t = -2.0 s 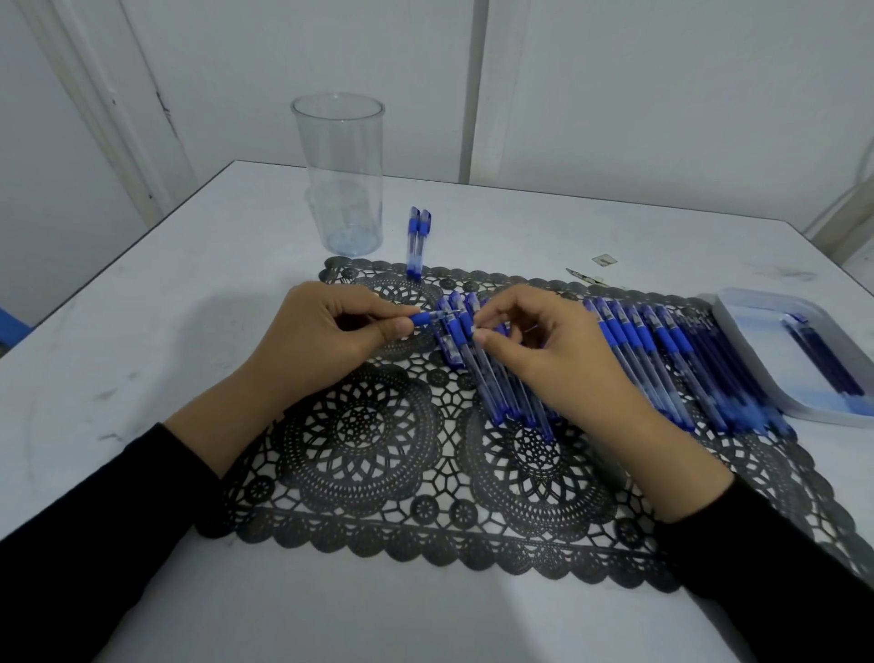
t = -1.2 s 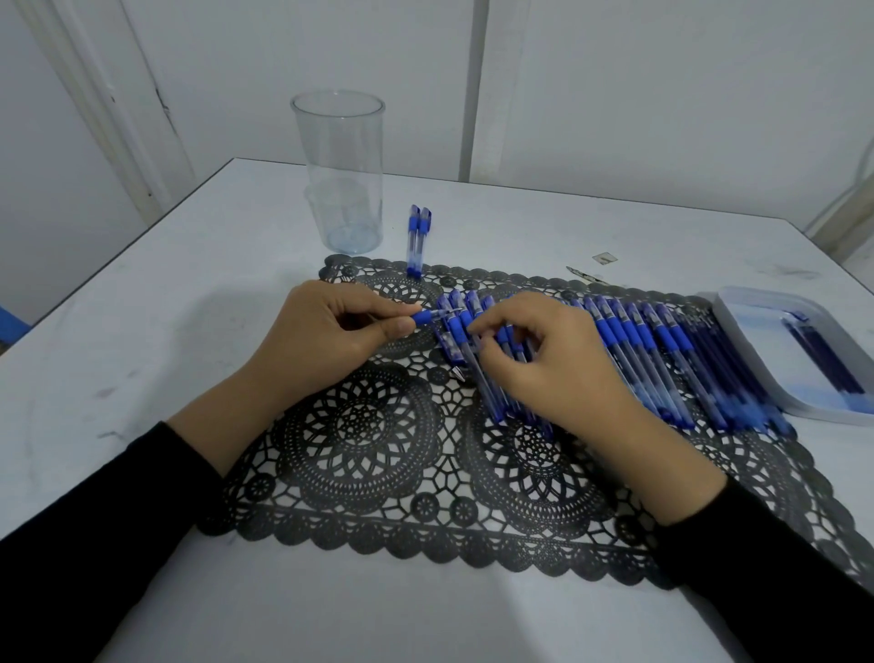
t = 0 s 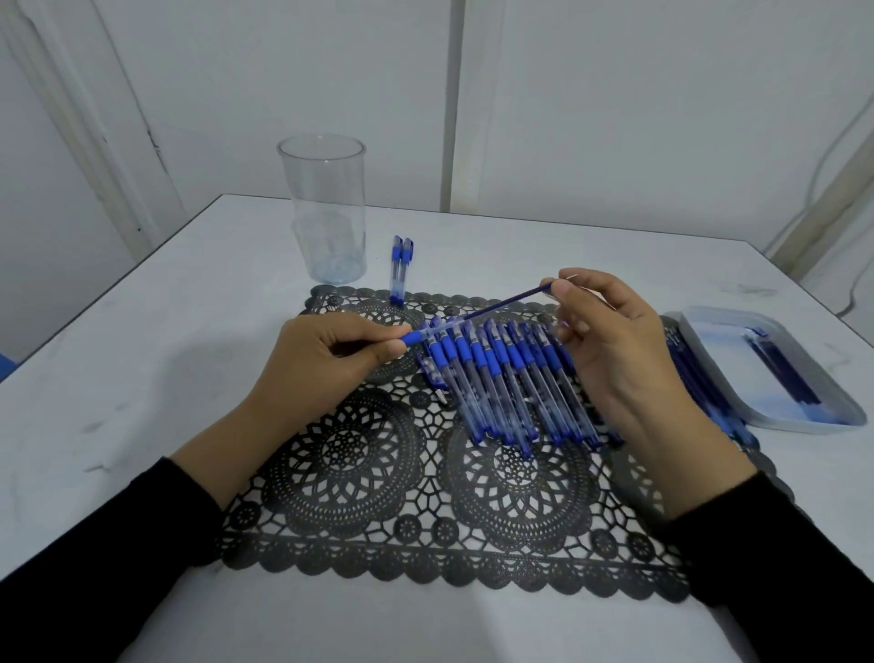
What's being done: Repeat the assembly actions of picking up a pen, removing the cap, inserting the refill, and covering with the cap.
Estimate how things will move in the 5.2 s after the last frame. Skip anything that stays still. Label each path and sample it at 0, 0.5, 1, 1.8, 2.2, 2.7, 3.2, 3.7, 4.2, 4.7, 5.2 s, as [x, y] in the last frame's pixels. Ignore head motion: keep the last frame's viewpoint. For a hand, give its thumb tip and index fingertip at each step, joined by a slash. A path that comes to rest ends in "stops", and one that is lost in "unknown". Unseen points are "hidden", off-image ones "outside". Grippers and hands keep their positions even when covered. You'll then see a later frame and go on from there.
blue gel pen: [411, 338] [526, 317] [627, 331] [660, 342] [660, 339] [649, 311] [495, 316] [487, 321] [489, 320] [485, 319] [482, 327]
blue ink refill: [497, 305] [688, 334] [676, 355] hidden hidden hidden hidden hidden hidden hidden hidden
blue ink refill: hidden hidden hidden [763, 345] [755, 345] [744, 315] [598, 270] [578, 277] [577, 278] [530, 297] [513, 314]
left hand: [401, 343]/[408, 319] [516, 326]/[525, 306] [622, 332]/[624, 316] [657, 340]/[660, 328] [655, 339]/[662, 328] [637, 316]/[646, 298] [485, 327]/[493, 300] [477, 328]/[485, 301] [478, 330]/[483, 299] [475, 327]/[480, 299] [471, 334]/[476, 308]
right hand: [555, 288]/[560, 278] [704, 273]/[696, 266] [683, 332]/[671, 337] [780, 356]/[770, 362] [770, 358]/[750, 356] [746, 298]/[743, 278] [597, 271]/[593, 257] [608, 268]/[607, 265] [604, 267]/[611, 268] [557, 288]/[559, 278] [531, 315]/[539, 299]

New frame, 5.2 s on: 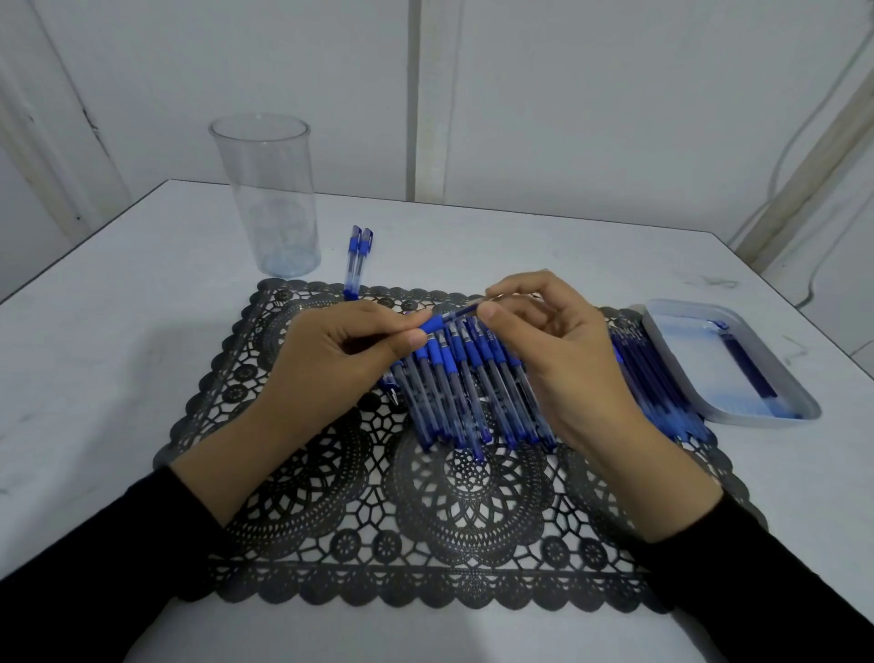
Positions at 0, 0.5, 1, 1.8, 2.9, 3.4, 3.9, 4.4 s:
blue gel pen: [430, 324] [395, 328] [332, 341] [343, 353] [358, 360] [359, 366] [356, 363] [353, 361]
blue ink refill: [462, 310] [416, 318] hidden hidden hidden hidden hidden hidden
silver pen tip cone: hidden [391, 399] [379, 402] [413, 335] [387, 352] [380, 362] [380, 359] [378, 355]
left hand: [419, 333]/[425, 304] [384, 336]/[392, 304] [324, 349]/[330, 319] [332, 362]/[342, 330] [346, 366]/[352, 331] [347, 369]/[353, 337] [345, 369]/[351, 333] [340, 367]/[346, 327]
right hand: [481, 311]/[489, 294] [433, 337]/[432, 321] [373, 402]/[368, 382] [421, 342]/[415, 338] [383, 358]/[385, 346] [388, 355]/[391, 364] [380, 359]/[377, 356] [382, 355]/[379, 348]

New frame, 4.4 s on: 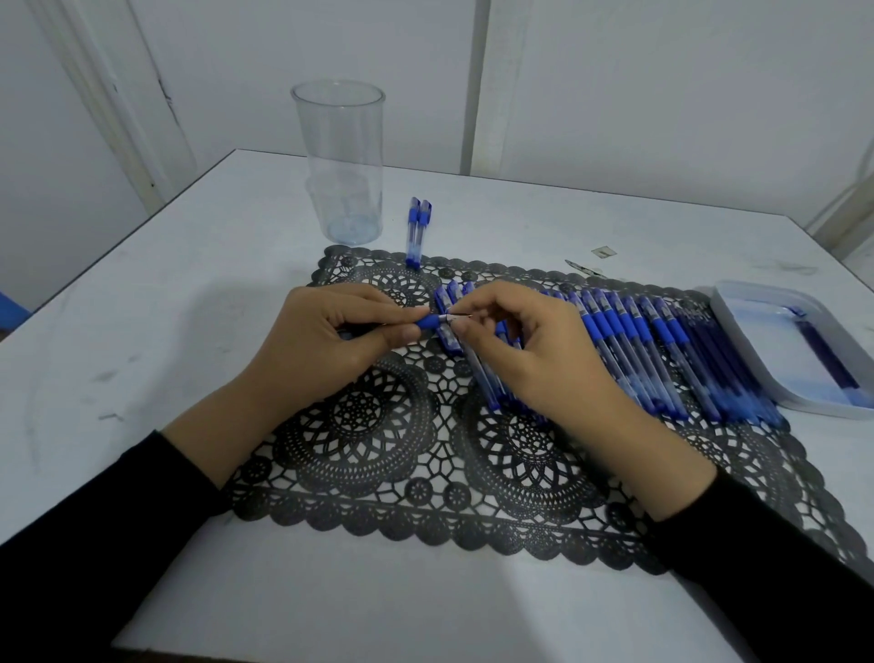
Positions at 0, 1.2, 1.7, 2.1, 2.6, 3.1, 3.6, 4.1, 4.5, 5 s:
blue gel pen: [426, 323] [399, 304] [398, 304] [402, 307] [410, 306] [421, 299] [476, 306] [443, 352] [453, 347] [451, 356]
clear pen cap with blue clip: [449, 340] [432, 340] [444, 330] [460, 280] [442, 295] [448, 286] [483, 225] [415, 295] [420, 299] [421, 305]
silver pen tip cone: [452, 317] [424, 296] [422, 294] [426, 299] hidden hidden hidden hidden hidden hidden
left hand: [415, 327]/[420, 290] [385, 312]/[392, 285] [386, 311]/[391, 283] [393, 315]/[396, 287] [405, 317]/[401, 290] [415, 308]/[413, 286] [396, 291]/[403, 271] [383, 317]/[377, 276] [382, 316]/[378, 272] [385, 281]/[387, 245]
right hand: [456, 317]/[452, 312] [436, 352]/[426, 326] [451, 333]/[459, 336] [485, 279]/[473, 275] [458, 293]/[456, 290] [467, 283]/[462, 277] [492, 210]/[470, 191] [411, 278]/[401, 281] [412, 286]/[402, 287] [422, 236]/[411, 228]

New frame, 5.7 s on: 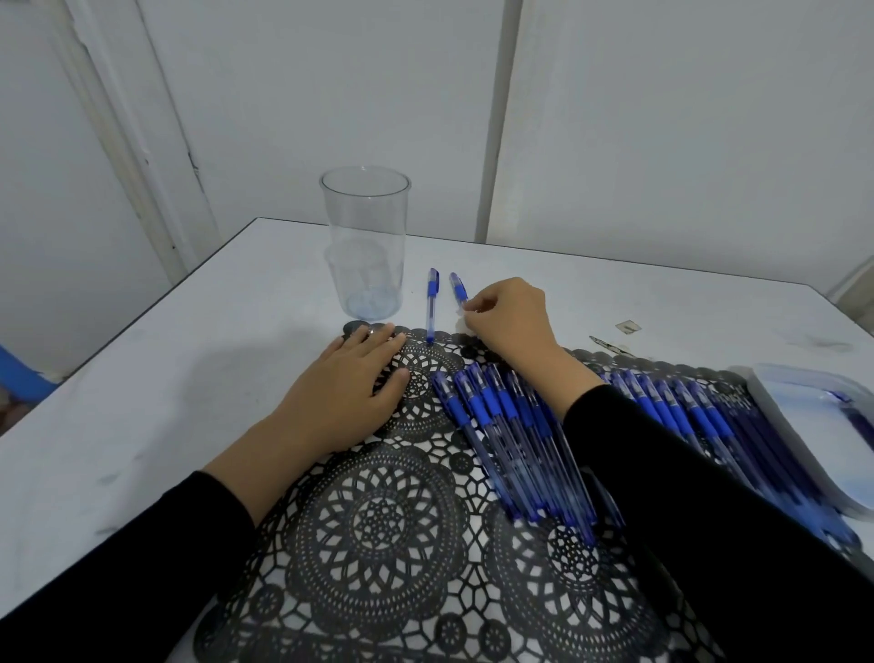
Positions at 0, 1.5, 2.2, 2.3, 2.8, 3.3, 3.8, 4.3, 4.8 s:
blue gel pen: [467, 308] [488, 403] [466, 400] [460, 388] [415, 361] [440, 395] [459, 415] stops
clear pen cap with blue clip: [457, 284] [524, 395] [547, 381] [555, 373] [450, 431] [456, 441] stops
silver pen tip cone: hidden hidden [492, 388] [486, 378] [438, 343] [467, 382] [490, 406] [481, 407] [480, 409]
left hand: [406, 365]/[407, 324] [489, 406]/[507, 354] [453, 400]/[490, 360] [455, 391]/[477, 354] [408, 375]/[412, 345] [430, 403]/[439, 371] [445, 422]/[460, 384] stops
right hand: [479, 311]/[467, 310] [539, 385]/[530, 378] [573, 365]/[568, 361] [580, 361]/[574, 357] [457, 444]/[447, 430] [495, 384]/[491, 381] [485, 414]/[480, 399] [484, 409]/[482, 401] [491, 405]/[481, 397]

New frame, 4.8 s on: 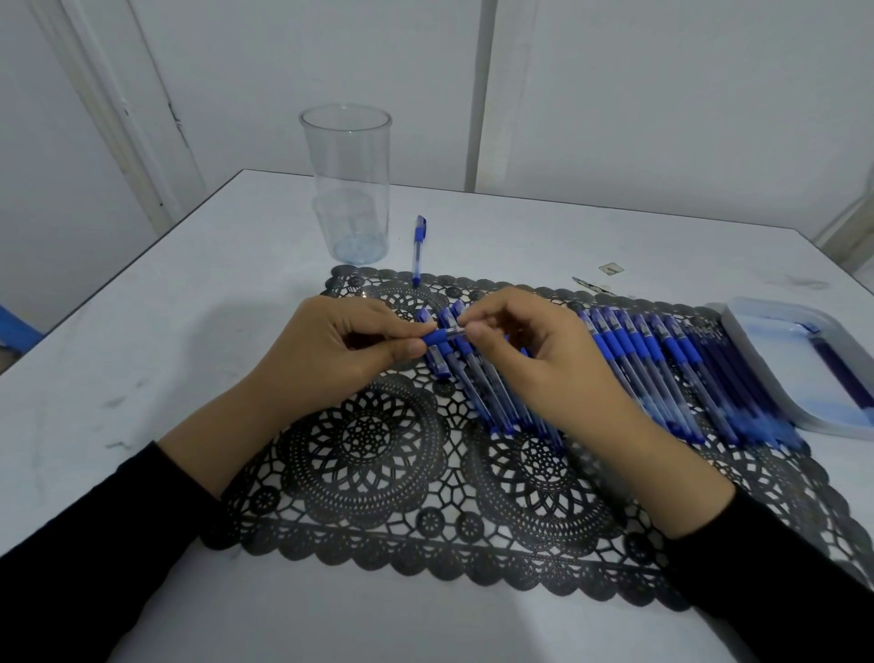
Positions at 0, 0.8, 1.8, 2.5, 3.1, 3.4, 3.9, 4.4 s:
blue gel pen: [433, 336] [418, 326] [430, 335] [421, 323] [540, 319] [630, 321] [668, 330] [729, 345]
blue ink refill: hidden hidden [464, 326] [512, 290] [719, 333] [727, 356] [731, 364] hidden
left hand: [423, 345]/[434, 312] [408, 333]/[418, 305] [420, 342]/[431, 308] [410, 333]/[421, 300] [532, 329]/[540, 308] [617, 329]/[630, 307] [662, 333]/[670, 319] [720, 350]/[735, 337]
right hand: [468, 326]/[458, 319] [482, 338]/[468, 334] [461, 337]/[461, 321] [575, 272]/[578, 269] [711, 268]/[710, 271] [715, 310]/[714, 318] [733, 328]/[751, 349] [843, 358]/[828, 356]

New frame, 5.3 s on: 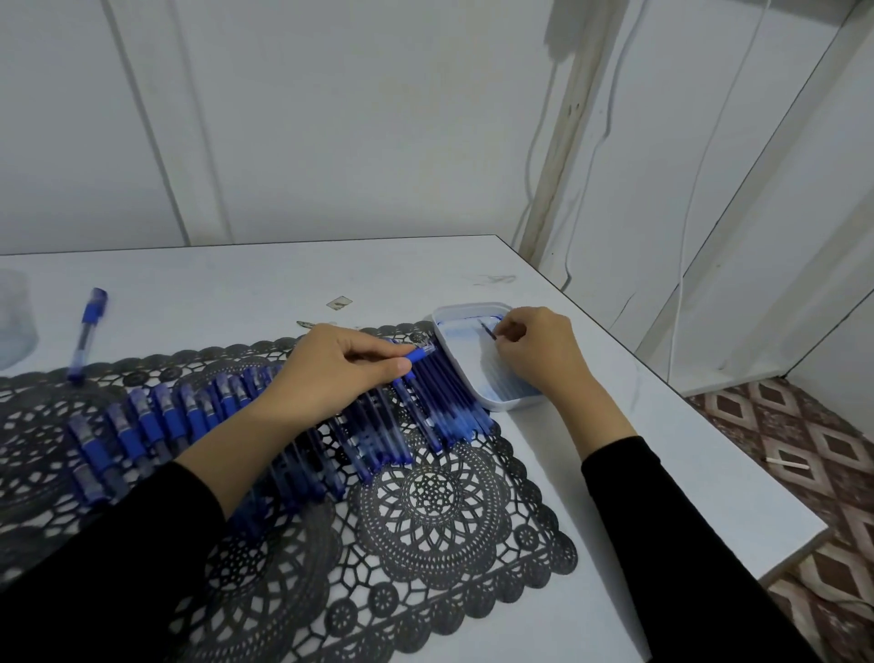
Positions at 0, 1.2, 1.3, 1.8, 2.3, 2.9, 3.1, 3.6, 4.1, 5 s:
blue gel pen: [415, 355] [399, 336] [399, 334] [399, 335] [392, 321] [390, 320] [384, 318] [218, 359] outside outside
blue ink refill: [494, 336] [472, 287] [471, 288] [474, 286] [433, 294] [413, 307] [405, 307] [249, 343] hidden hidden
left hand: [409, 361]/[416, 344] [390, 349]/[396, 324] [389, 347]/[395, 323] [389, 350]/[395, 325] [383, 336]/[387, 312] [379, 334]/[385, 310] [374, 330]/[378, 308] [201, 380]/[216, 349] outside outside
right hand: [510, 338]/[496, 336] [486, 275]/[486, 270] [486, 276]/[485, 271] [488, 276]/[488, 271] [444, 293]/[451, 287] [431, 304]/[435, 285] [418, 308]/[417, 296] [271, 344]/[257, 327] [100, 544]/[66, 539] [100, 457]/[98, 445]

